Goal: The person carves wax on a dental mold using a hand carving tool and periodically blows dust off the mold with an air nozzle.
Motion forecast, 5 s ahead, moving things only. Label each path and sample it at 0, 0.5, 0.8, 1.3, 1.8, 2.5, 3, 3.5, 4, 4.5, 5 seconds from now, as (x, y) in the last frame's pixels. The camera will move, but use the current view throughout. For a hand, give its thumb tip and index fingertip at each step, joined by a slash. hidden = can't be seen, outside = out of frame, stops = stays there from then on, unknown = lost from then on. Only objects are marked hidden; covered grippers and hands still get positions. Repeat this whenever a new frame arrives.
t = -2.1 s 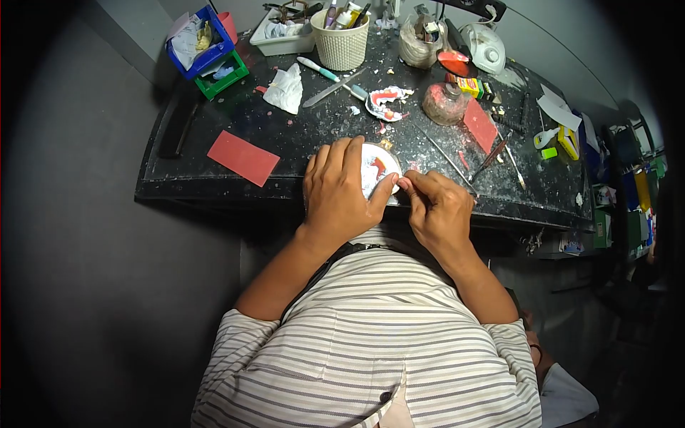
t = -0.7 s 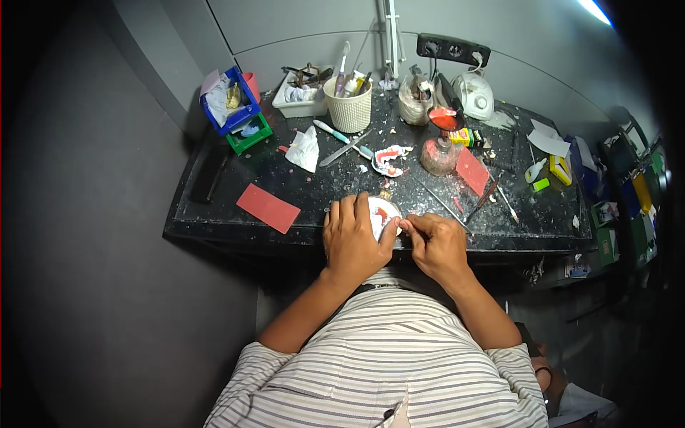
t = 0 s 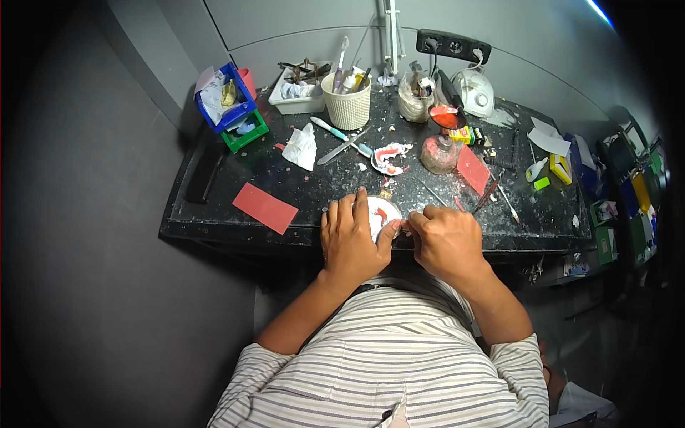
brass dental flask with white plaster mold: (381, 217) (380, 217) (382, 216) (381, 215) (381, 215) (381, 215) (372, 223) stops
flat-handled metal carving knife: hidden hidden hidden hidden hidden hidden (430, 227) (470, 173) (408, 216) (400, 226) (399, 219)
left hand: (396, 224)/(361, 190) (396, 222)/(362, 192) (394, 223)/(361, 191) (394, 222)/(362, 190) (393, 222)/(361, 191) (393, 220)/(360, 190) (384, 238)/(349, 196) (394, 261)/(363, 187) (385, 259)/(355, 187) (387, 255)/(354, 194) (386, 252)/(354, 193)
right hand: (417, 233)/(418, 230) (410, 232)/(415, 226) (414, 230)/(419, 226) (417, 231)/(418, 226) (413, 230)/(416, 227) (416, 235)/(415, 228) (442, 201)/(439, 185) (477, 193)/(456, 179) (384, 235)/(379, 208) (379, 236)/(379, 217) (379, 224)/(377, 209)

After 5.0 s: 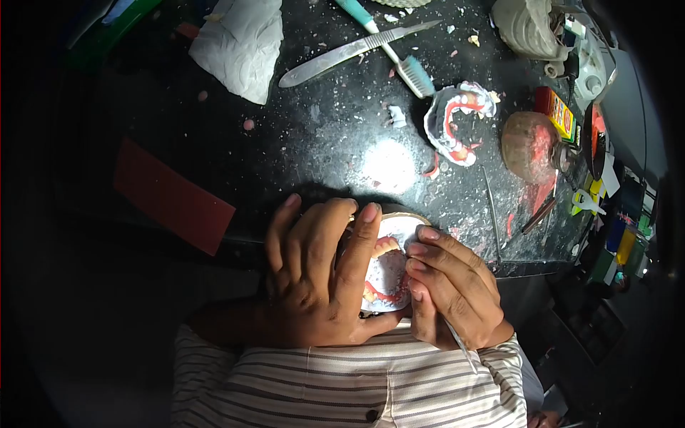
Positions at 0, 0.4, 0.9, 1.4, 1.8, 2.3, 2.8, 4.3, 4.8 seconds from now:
flat-handled metal carving knife: (449, 326) (488, 301) (467, 312) (475, 312) (467, 319) (490, 302) (476, 305) (478, 290) (474, 334)
left hand: (399, 300)/(378, 212) (398, 302)/(378, 213) (389, 301)/(374, 214) (397, 302)/(375, 215) (391, 300)/(377, 210) (384, 308)/(387, 208) (383, 308)/(383, 208) (380, 310)/(385, 203) (370, 305)/(404, 216)
right hand: (407, 279)/(414, 262) (435, 270)/(436, 252) (418, 287)/(421, 267) (422, 286)/(427, 265) (411, 279)/(421, 258) (429, 276)/(436, 255) (419, 277)/(429, 253) (434, 290)/(447, 255) (437, 339)/(440, 273)

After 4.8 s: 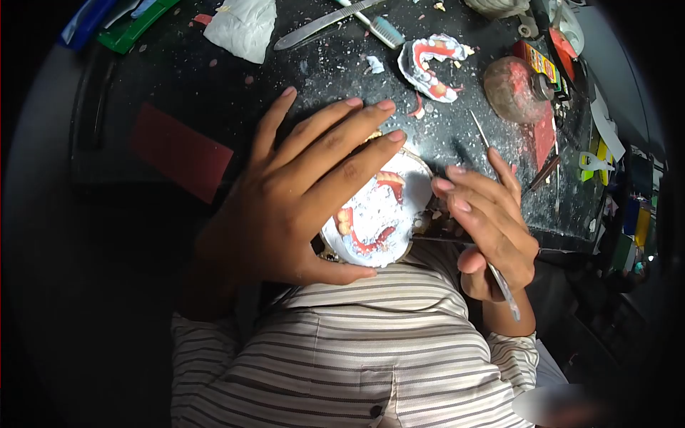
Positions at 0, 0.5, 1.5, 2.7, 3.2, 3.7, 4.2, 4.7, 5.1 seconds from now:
brass dental flask with white plaster mold: (375, 210) (368, 211) (367, 215) (368, 218) (367, 218) (368, 217) (379, 212) (371, 210) (277, 279)
flat-handled metal carving knife: (489, 267) (478, 247) (472, 285) (454, 293) (466, 281) (464, 292) (476, 176) (480, 166) (480, 166)
left hand: (368, 258)/(387, 138) (331, 276)/(371, 161) (329, 270)/(362, 177) (328, 268)/(363, 178) (326, 268)/(364, 179) (327, 276)/(364, 174) (381, 262)/(378, 169) (382, 255)/(365, 168) (322, 309)/(234, 250)
right hand: (445, 280)/(435, 195) (433, 244)/(448, 216) (426, 241)/(430, 233) (416, 253)/(421, 244) (426, 246)/(432, 237) (408, 310)/(427, 265) (547, 231)/(564, 228) (508, 256)/(511, 243) (550, 254)/(552, 239)

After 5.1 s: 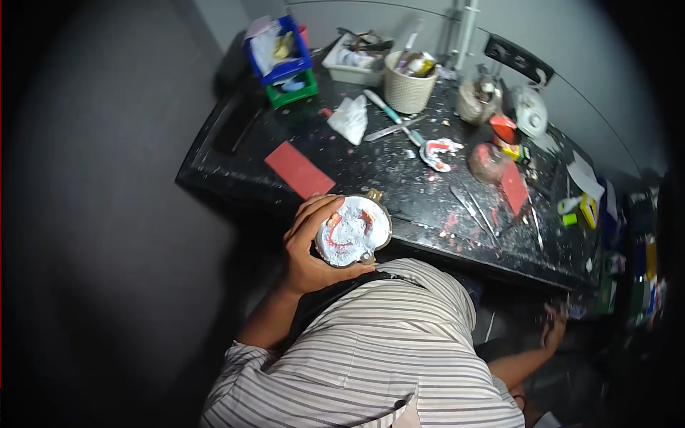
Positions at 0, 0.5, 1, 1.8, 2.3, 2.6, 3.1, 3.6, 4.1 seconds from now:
brass dental flask with white plaster mold: (353, 230) (290, 264) (289, 265) (286, 262) (293, 266) (300, 270) (306, 276) (300, 272) (297, 272)
metal air blow gun with long nozzle: hidden (541, 308) (391, 292) (419, 287) (407, 277) (413, 281) (410, 282) (474, 274) (488, 275)
left hand: (369, 266)/(342, 203) (309, 280)/(269, 248) (308, 280)/(271, 249) (307, 279)/(266, 249) (313, 282)/(272, 250) (321, 288)/(278, 255) (328, 294)/(283, 264) (326, 289)/(279, 267) (324, 289)/(275, 266)
right hand: (559, 313)/(560, 302) (530, 342)/(535, 305) (386, 304)/(380, 284) (408, 292)/(410, 281) (399, 282)/(400, 269) (404, 289)/(402, 273) (400, 292)/(396, 274) (446, 282)/(459, 270) (459, 281)/(474, 271)

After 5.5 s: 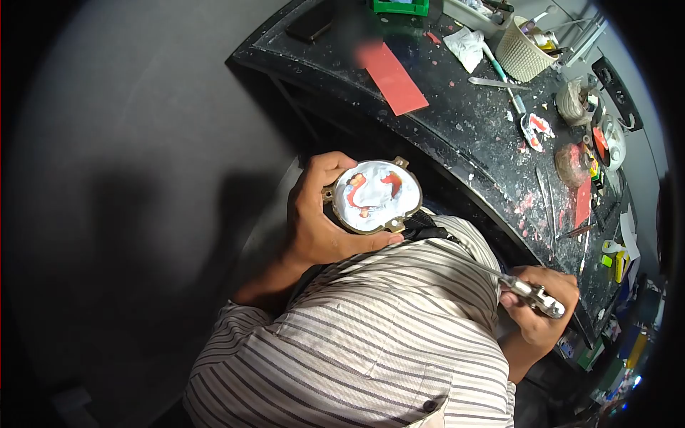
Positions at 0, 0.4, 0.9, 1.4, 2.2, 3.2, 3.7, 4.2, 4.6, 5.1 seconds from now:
brass dental flask with white plaster mold: (375, 197) (418, 196) (454, 202) (471, 219) (474, 244) (478, 247) (479, 245) (488, 252) (512, 252) (493, 208)
metal air blow gun with long nozzle: (529, 294) (566, 309) (573, 312) (571, 334) (569, 339) hidden hidden hidden hidden hidden
left hand: (393, 239)/(355, 163) (434, 252)/(392, 159) (446, 255)/(440, 164) (459, 265)/(465, 188) (459, 289)/(476, 218) (468, 293)/(440, 253) (473, 290)/(441, 251) (479, 289)/(455, 255) (487, 279)/(497, 156) (476, 185)/(502, 166)
right hand: (497, 301)/(516, 280) (546, 320)/(554, 302) (560, 327)/(566, 306) (555, 342)/(563, 330) (549, 350)/(562, 328) (567, 322)/(568, 318) (564, 320)/(564, 320) (576, 326)/(576, 324) (480, 288)/(552, 221) (547, 239)/(556, 233)

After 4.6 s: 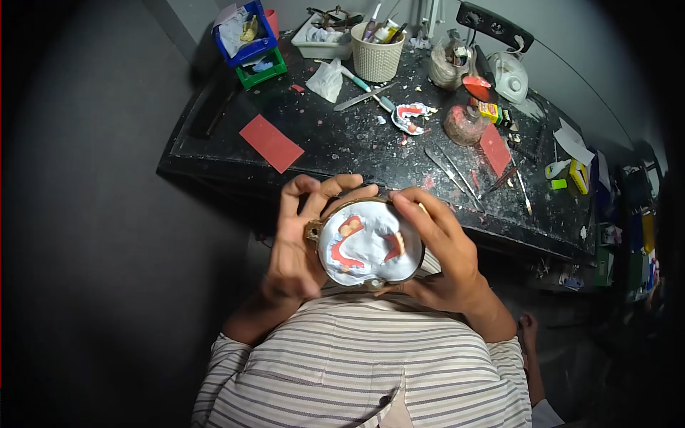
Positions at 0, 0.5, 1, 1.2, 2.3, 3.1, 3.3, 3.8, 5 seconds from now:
brass dental flask with white plaster mold: (369, 243) (362, 212) (372, 210) (368, 210) (352, 226) (357, 230) (360, 234) (360, 238) (363, 241)
flat-handled metal carving knife: (445, 172) (445, 172) (445, 172) (445, 172) (476, 238) (438, 231) (417, 225) (396, 233) (400, 235)
left hand: (320, 276)/(326, 176) (319, 207)/(367, 171) (354, 241)/(369, 162) (356, 241)/(364, 160) (304, 174)/(390, 188) (303, 181)/(398, 206) (312, 182)/(396, 207) (322, 186)/(393, 207) (324, 193)/(395, 213)
right hand: (381, 282)/(393, 199) (464, 204)/(470, 194) (473, 203)/(474, 199) (477, 201)/(476, 198) (456, 231)/(444, 203) (436, 260)/(432, 213) (424, 235)/(419, 218) (407, 241)/(407, 231) (416, 242)/(414, 231)

